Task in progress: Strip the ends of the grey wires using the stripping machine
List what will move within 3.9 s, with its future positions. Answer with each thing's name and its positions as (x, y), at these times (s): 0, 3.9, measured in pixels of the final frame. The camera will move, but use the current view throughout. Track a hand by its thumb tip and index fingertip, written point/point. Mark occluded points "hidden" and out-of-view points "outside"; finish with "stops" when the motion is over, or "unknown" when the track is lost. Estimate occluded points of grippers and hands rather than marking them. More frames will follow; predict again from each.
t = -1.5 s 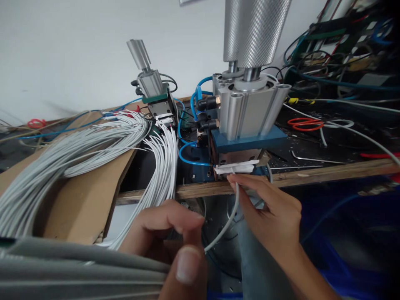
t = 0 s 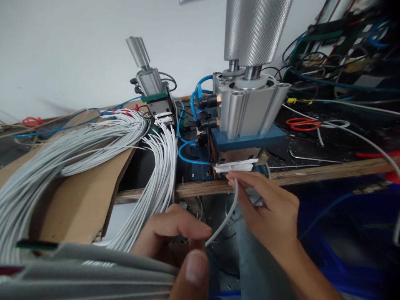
left hand: (214, 234)/(202, 234) outside

